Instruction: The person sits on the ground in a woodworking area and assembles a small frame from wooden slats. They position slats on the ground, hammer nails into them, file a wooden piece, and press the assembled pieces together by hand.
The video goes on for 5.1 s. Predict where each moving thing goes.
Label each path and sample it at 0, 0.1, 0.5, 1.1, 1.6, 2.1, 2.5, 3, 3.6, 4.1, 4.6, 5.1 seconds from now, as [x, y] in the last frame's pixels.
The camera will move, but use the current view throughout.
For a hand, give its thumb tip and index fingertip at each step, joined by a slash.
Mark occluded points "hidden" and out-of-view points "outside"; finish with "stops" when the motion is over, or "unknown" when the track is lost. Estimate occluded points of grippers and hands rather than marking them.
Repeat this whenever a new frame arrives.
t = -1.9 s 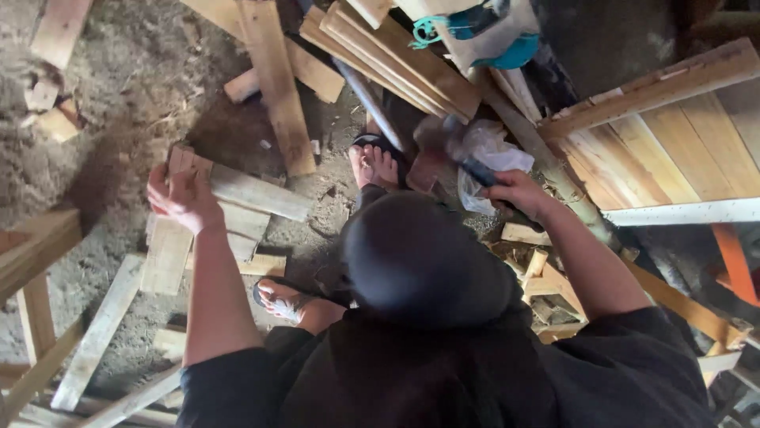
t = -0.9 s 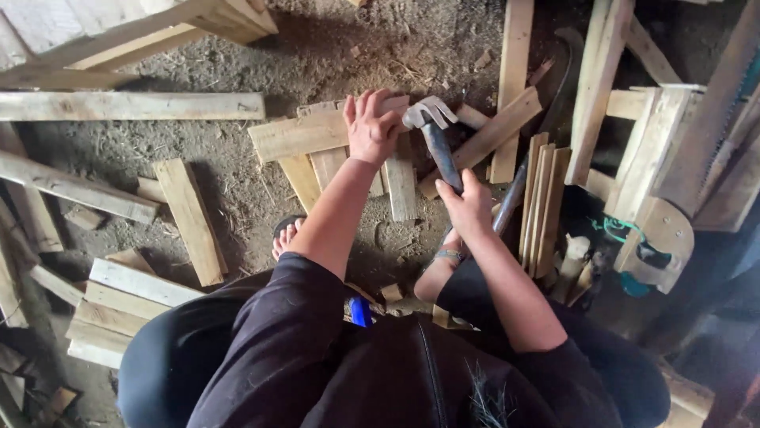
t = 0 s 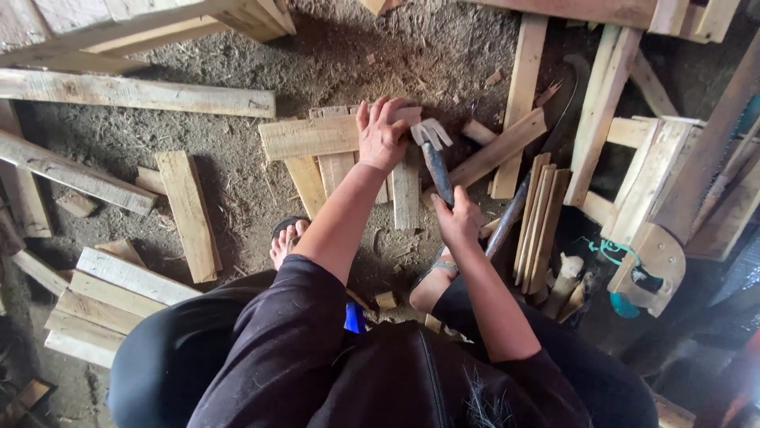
claw hammer: [437, 169] [441, 167] [443, 170] [442, 169] [438, 170] [441, 171] [440, 171] [443, 167] [434, 116] [437, 130] [419, 174] [415, 171]
left hand: [408, 143]/[407, 129] [411, 142]/[406, 131] [410, 139]/[407, 132] [408, 138]/[406, 128] [407, 134]/[406, 130] [407, 137]/[406, 130] [408, 138]/[406, 129] [405, 134]/[400, 120] [399, 136]/[397, 112] [403, 135]/[399, 109] [403, 131]/[399, 86] [403, 131]/[399, 85]
right hand: [432, 198]/[448, 205] [435, 196]/[452, 202] [436, 196]/[452, 204] [434, 196]/[450, 202] [429, 195]/[446, 196] [433, 194]/[449, 200] [431, 197]/[445, 201] [434, 191]/[449, 192] [415, 157]/[427, 147] [425, 161]/[441, 156] [427, 202]/[438, 180] [421, 197]/[431, 175]

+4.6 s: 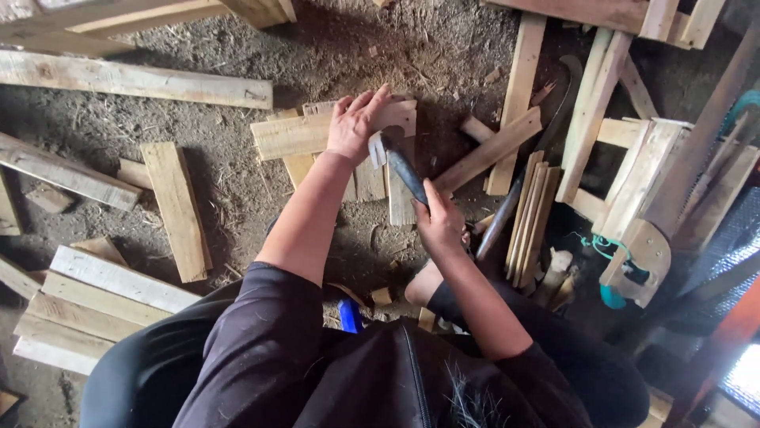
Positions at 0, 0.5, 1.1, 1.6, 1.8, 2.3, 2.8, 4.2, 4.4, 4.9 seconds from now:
claw hammer: [405, 174] [401, 170] [400, 172] [432, 165] [426, 168] [425, 167] [431, 167] [430, 172] [436, 170] [423, 167]
left hand: [388, 129]/[385, 84] [388, 129]/[385, 83] [387, 132]/[385, 89] [401, 131]/[395, 101] [395, 129]/[393, 99] [387, 140]/[392, 103] stops
right hand: [413, 202]/[424, 180] [406, 196]/[417, 175] [407, 200]/[417, 179] [431, 191]/[441, 171] [422, 193]/[436, 171] [416, 189]/[429, 167] [424, 195]/[438, 174] [425, 196]/[436, 176] [431, 192]/[443, 173] [422, 191]/[431, 169]

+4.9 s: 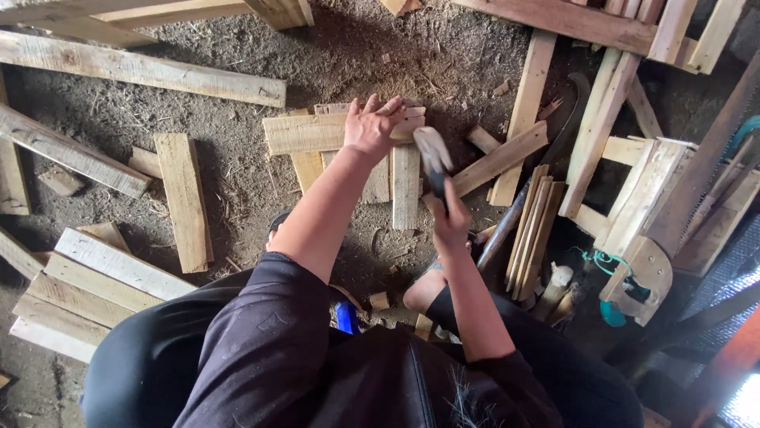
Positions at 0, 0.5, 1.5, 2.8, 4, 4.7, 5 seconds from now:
claw hammer: [436, 176] [434, 168] [421, 195] [394, 180] [402, 208] stops
L-shaped wooden slat frame: [341, 130] [341, 132] [332, 119] [345, 116] [345, 116] [427, 114] [420, 104]
left hand: [396, 145]/[406, 110] [403, 143]/[404, 110] [379, 142]/[404, 112] [285, 169]/[269, 143] [233, 169]/[216, 155] [340, 191]/[342, 186] [343, 184]/[343, 174]
right hand: [434, 200]/[444, 178] [429, 193]/[440, 172] [432, 210]/[440, 209] [427, 209]/[431, 213] [401, 229]/[402, 232] [392, 193]/[390, 199] [397, 196]/[402, 188]

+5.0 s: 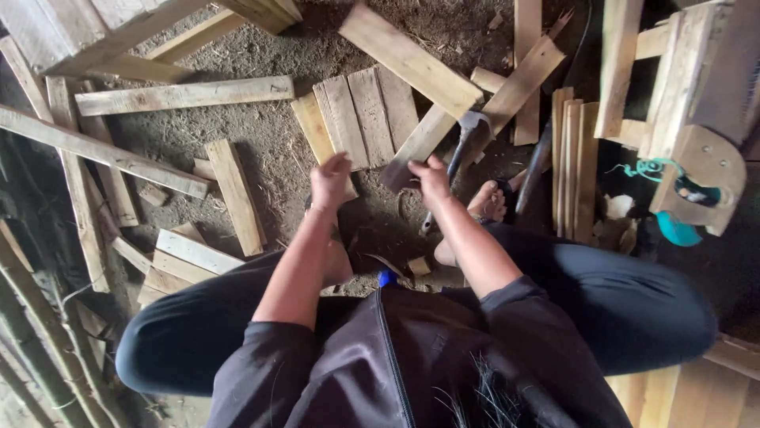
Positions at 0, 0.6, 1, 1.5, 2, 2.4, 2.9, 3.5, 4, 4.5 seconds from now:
L-shaped wooden slat frame: [413, 64] [354, 113] [367, 133] [354, 124] [352, 124] [352, 124] [342, 124] stops
left hand: [349, 163]/[347, 154] [271, 180]/[269, 166] [282, 204]/[280, 197] [286, 183]/[283, 180] [284, 168]/[281, 166] [278, 158]/[280, 153] [230, 163]/[230, 158] [254, 155]/[254, 152] [298, 161]/[297, 152] [343, 192]/[343, 191]
right hand: [413, 163]/[418, 154] [434, 194]/[433, 178] [440, 177]/[450, 141] [423, 152]/[429, 126] [414, 140]/[417, 121] [420, 139]/[416, 122] [409, 211]/[409, 218] [401, 211]/[402, 213] [404, 213]/[405, 213] [417, 199]/[413, 197]

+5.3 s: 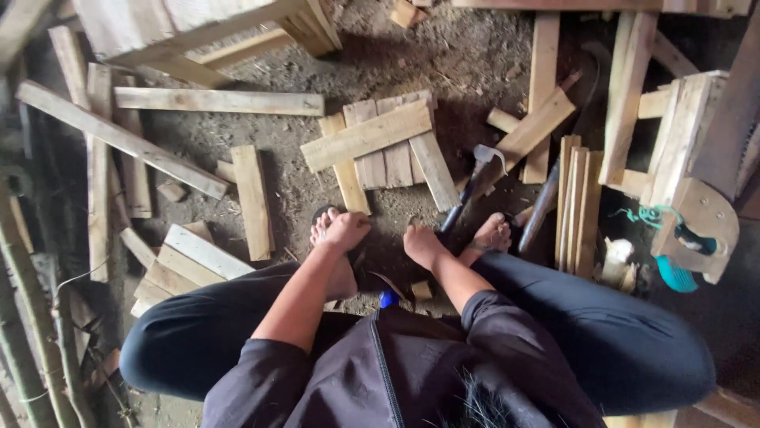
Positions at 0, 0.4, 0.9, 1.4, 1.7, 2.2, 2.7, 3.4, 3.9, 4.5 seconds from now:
claw hammer: [467, 193] [467, 193] [467, 193] [467, 193] [467, 193] [481, 202] [504, 203] [443, 151] [437, 152] [443, 147]
L-shaped wooden slat frame: [372, 134] [372, 134] [372, 134] [372, 134] [372, 134] [372, 134] [361, 158] stops
small metal nail: hidden hidden hidden [397, 179] [397, 185] [397, 129] [402, 128] [399, 118] [394, 119] [400, 114]
left hand: [367, 229]/[367, 223] [372, 241]/[371, 233] [382, 216]/[388, 216] [389, 187]/[390, 182] [395, 195]/[395, 188] [398, 132]/[395, 126] [404, 131]/[402, 129] [398, 127]/[396, 124] [395, 126]/[392, 123] [392, 133]/[392, 126]
right hand: [407, 228]/[409, 230] [414, 241]/[415, 242] [392, 216]/[401, 212] [399, 178]/[399, 181] [394, 185]/[396, 192] [471, 207]/[485, 204] [484, 205]/[498, 204] [423, 173]/[437, 145] [423, 171]/[432, 146] [417, 168]/[432, 142]

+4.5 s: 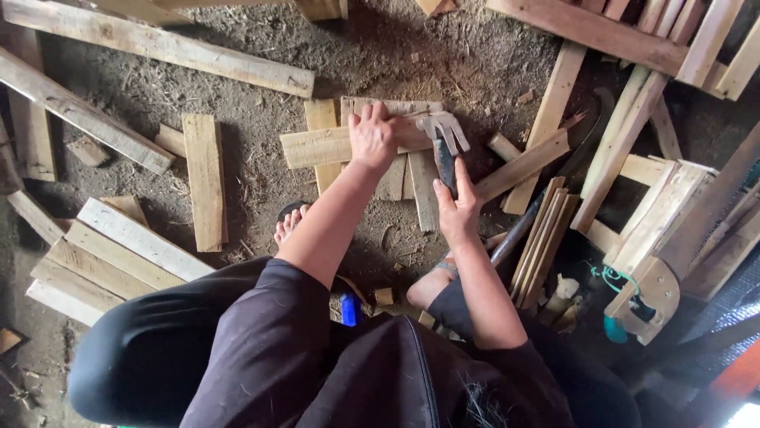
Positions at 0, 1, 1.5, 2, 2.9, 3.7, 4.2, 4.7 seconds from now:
claw hammer: [445, 162] [430, 149] [441, 157] [430, 152] [467, 183] [465, 149] [498, 195] [487, 205]
L-shaped wooden slat frame: [347, 144] [346, 143] [346, 142] [347, 144] [348, 143] [369, 146] [384, 149] [379, 140]
left hand: [394, 134]/[395, 126] [391, 131]/[395, 127] [388, 128]/[392, 127] [389, 127]/[392, 126] [391, 154]/[389, 123] [414, 163]/[412, 133] [430, 165]/[426, 113] [297, 158]/[295, 153]
right hand: [428, 181]/[450, 159] [424, 167]/[437, 145] [429, 174]/[446, 156] [422, 169]/[438, 148] [453, 195]/[460, 202] [456, 170]/[470, 158] [486, 202]/[492, 203] [448, 193]/[457, 185]

